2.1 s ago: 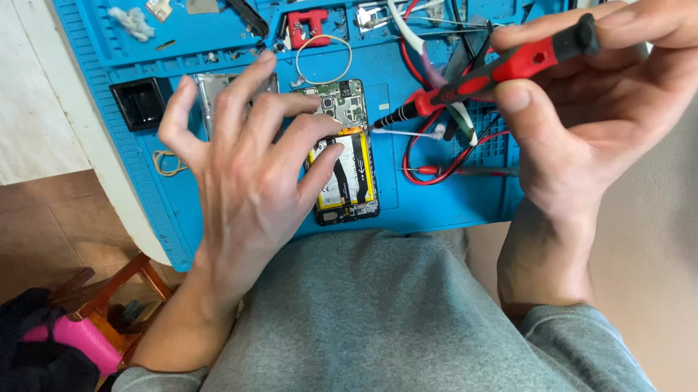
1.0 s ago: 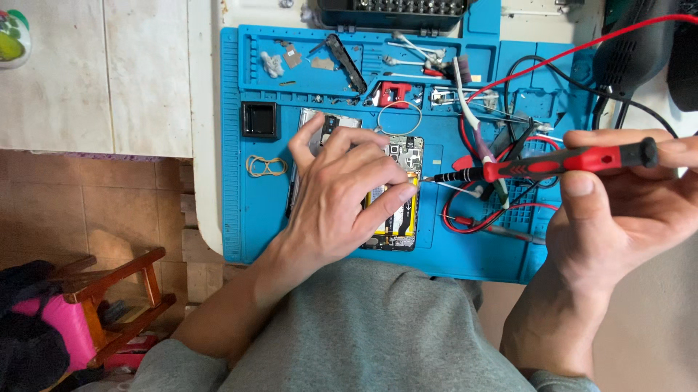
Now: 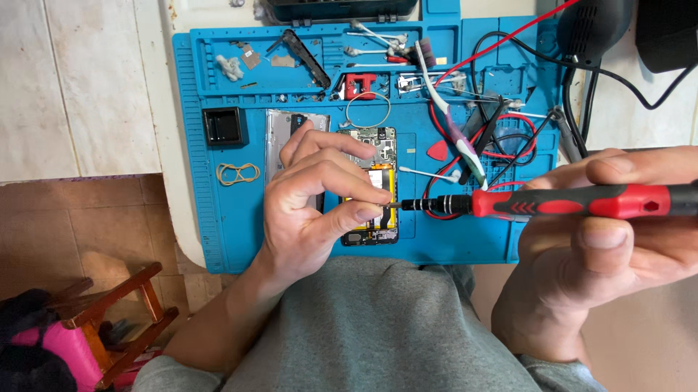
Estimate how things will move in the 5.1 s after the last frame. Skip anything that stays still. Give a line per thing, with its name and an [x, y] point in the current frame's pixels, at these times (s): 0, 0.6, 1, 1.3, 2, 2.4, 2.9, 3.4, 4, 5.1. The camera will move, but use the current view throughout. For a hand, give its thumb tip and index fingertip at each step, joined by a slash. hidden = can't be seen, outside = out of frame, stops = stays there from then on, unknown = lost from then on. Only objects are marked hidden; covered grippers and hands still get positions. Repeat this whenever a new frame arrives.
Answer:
red and black screwdriver: [551, 203] [555, 211] [553, 209] [554, 196] [485, 143] [478, 143] [479, 142] [478, 142] [462, 142] [424, 162]
left hand: [377, 206]/[380, 201] [377, 202]/[377, 198] [376, 202]/[376, 194] [384, 201]/[379, 187] [377, 192]/[381, 163] [375, 205]/[380, 161] [380, 218]/[383, 158] [385, 226]/[382, 159] [379, 215]/[386, 161] [374, 206]/[385, 159]
right hand: [613, 217]/[596, 176] [609, 234]/[601, 193] [618, 237]/[596, 203] [605, 206]/[601, 172] [495, 147]/[580, 133] [486, 146]/[569, 132] [488, 147]/[568, 130] [484, 147]/[567, 130] [471, 146]/[541, 128] [423, 181]/[451, 166]

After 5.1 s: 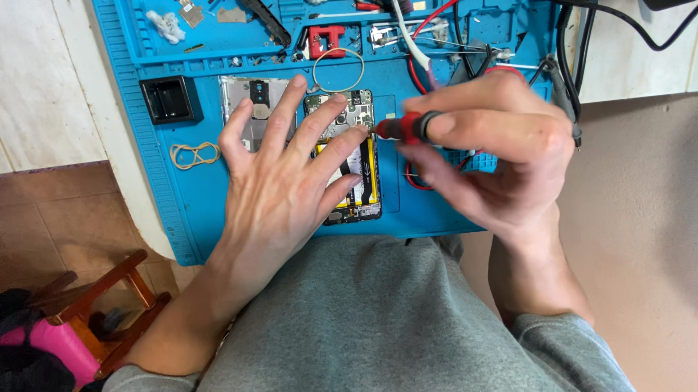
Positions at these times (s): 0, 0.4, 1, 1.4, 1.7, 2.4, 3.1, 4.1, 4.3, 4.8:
right hand: [404, 151]/[435, 131] [394, 158]/[431, 129] [386, 141]/[441, 133] [404, 166]/[444, 125] [408, 140]/[448, 131] [401, 154]/[442, 130] [410, 157]/[461, 139] [395, 145]/[436, 129] [382, 145]/[442, 122] [385, 156]/[445, 130]

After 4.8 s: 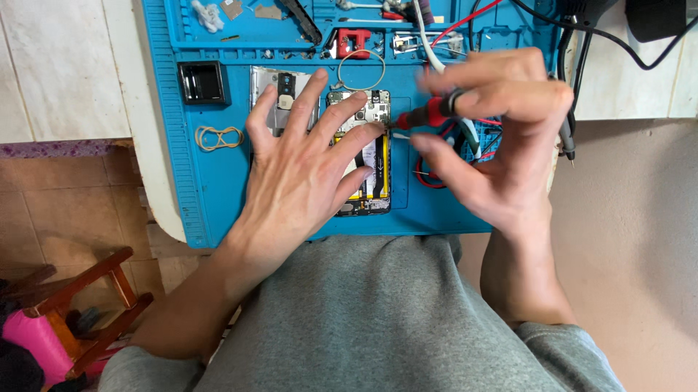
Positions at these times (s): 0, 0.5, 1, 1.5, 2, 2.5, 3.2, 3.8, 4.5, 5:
right hand: [412, 137]/[472, 113] [409, 131]/[466, 123] [431, 119]/[460, 117] [416, 126]/[458, 119] [418, 128]/[450, 124] [425, 125]/[450, 124] [438, 119]/[479, 99] [430, 118]/[454, 103] [432, 127]/[464, 107] [420, 135]/[446, 121]

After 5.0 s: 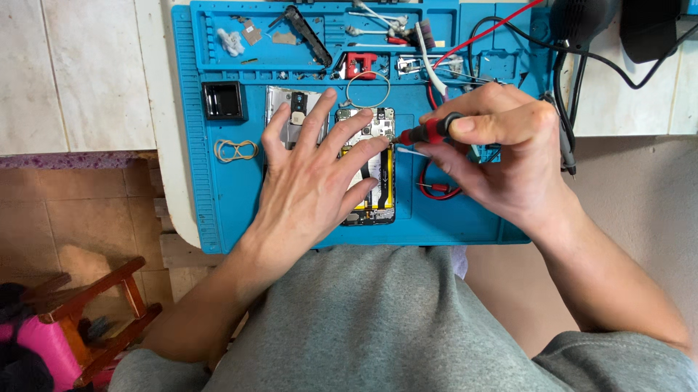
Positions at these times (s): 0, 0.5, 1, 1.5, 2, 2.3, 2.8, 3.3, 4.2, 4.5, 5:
red and black screwdriver: [429, 132] [418, 142] [421, 131] [511, 102] [496, 107] [487, 111] [482, 115] [478, 115] [488, 82] [485, 83] [493, 90]
left hand: [374, 181]/[384, 139] [371, 184]/[383, 137] [372, 184]/[382, 137] [368, 181]/[357, 130] [362, 176]/[349, 126] [365, 184]/[364, 134] [370, 190]/[376, 124] [375, 187]/[380, 133] [367, 182]/[376, 137] [368, 189]/[376, 148] [269, 143]/[247, 159]
right hand: [422, 148]/[444, 135] [413, 155]/[421, 149] [406, 143]/[437, 144] [508, 102]/[613, 91] [500, 109]/[590, 89] [489, 114]/[581, 91] [482, 118]/[569, 95] [480, 118]/[562, 92] [510, 97]/[588, 110] [511, 102]/[572, 122] [539, 108]/[580, 128]

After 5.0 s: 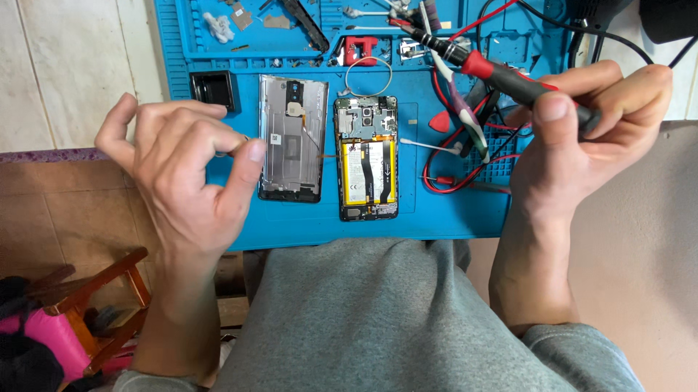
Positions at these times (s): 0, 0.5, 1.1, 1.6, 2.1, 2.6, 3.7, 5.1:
red and black screwdriver: [502, 78] [409, 124] [312, 136] [306, 135] [310, 122] [298, 122] [299, 123] [310, 127]
metal tweezers: hidden hidden hidden [489, 62] [528, 54] [440, 31] [416, 49] [419, 49]
left hand: [259, 140]/[237, 158] [402, 169]/[390, 138] [329, 161]/[317, 158] [323, 159]/[310, 157] [308, 150]/[308, 135] [298, 151]/[294, 137] [300, 150]/[292, 137] [309, 150]/[304, 137]
right hand: [554, 99]/[597, 119] [458, 160]/[502, 173] [475, 72]/[497, 58] [490, 70]/[506, 57] [517, 67]/[535, 42] [463, 52]/[467, 44] [403, 52]/[410, 47] [411, 56]/[417, 45]

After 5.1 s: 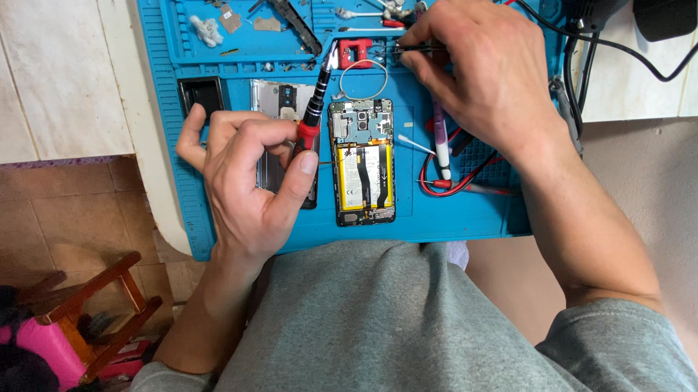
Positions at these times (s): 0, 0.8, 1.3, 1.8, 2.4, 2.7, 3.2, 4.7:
red and black screwdriver: [309, 131] [313, 127] [317, 137] [346, 160] [344, 161] [279, 150] [308, 174] [543, 190]
metal tweezers: [420, 48] [425, 49] [464, 110] [460, 179] [477, 189] [497, 108] [504, 127] [504, 127]
left hand: [308, 155]/[302, 140] [312, 151]/[305, 138] [316, 157]/[308, 138] [385, 173]/[391, 172] [381, 177]/[378, 182] [330, 167]/[327, 167] [366, 205]/[364, 195] [364, 182]/[359, 170]
right hand: [410, 54]/[416, 43] [412, 52]/[416, 43] [456, 115]/[461, 115] [447, 181]/[451, 165] [455, 192]/[457, 172] [478, 109]/[495, 103] [373, 225]/[376, 189] [665, 226]/[684, 176]

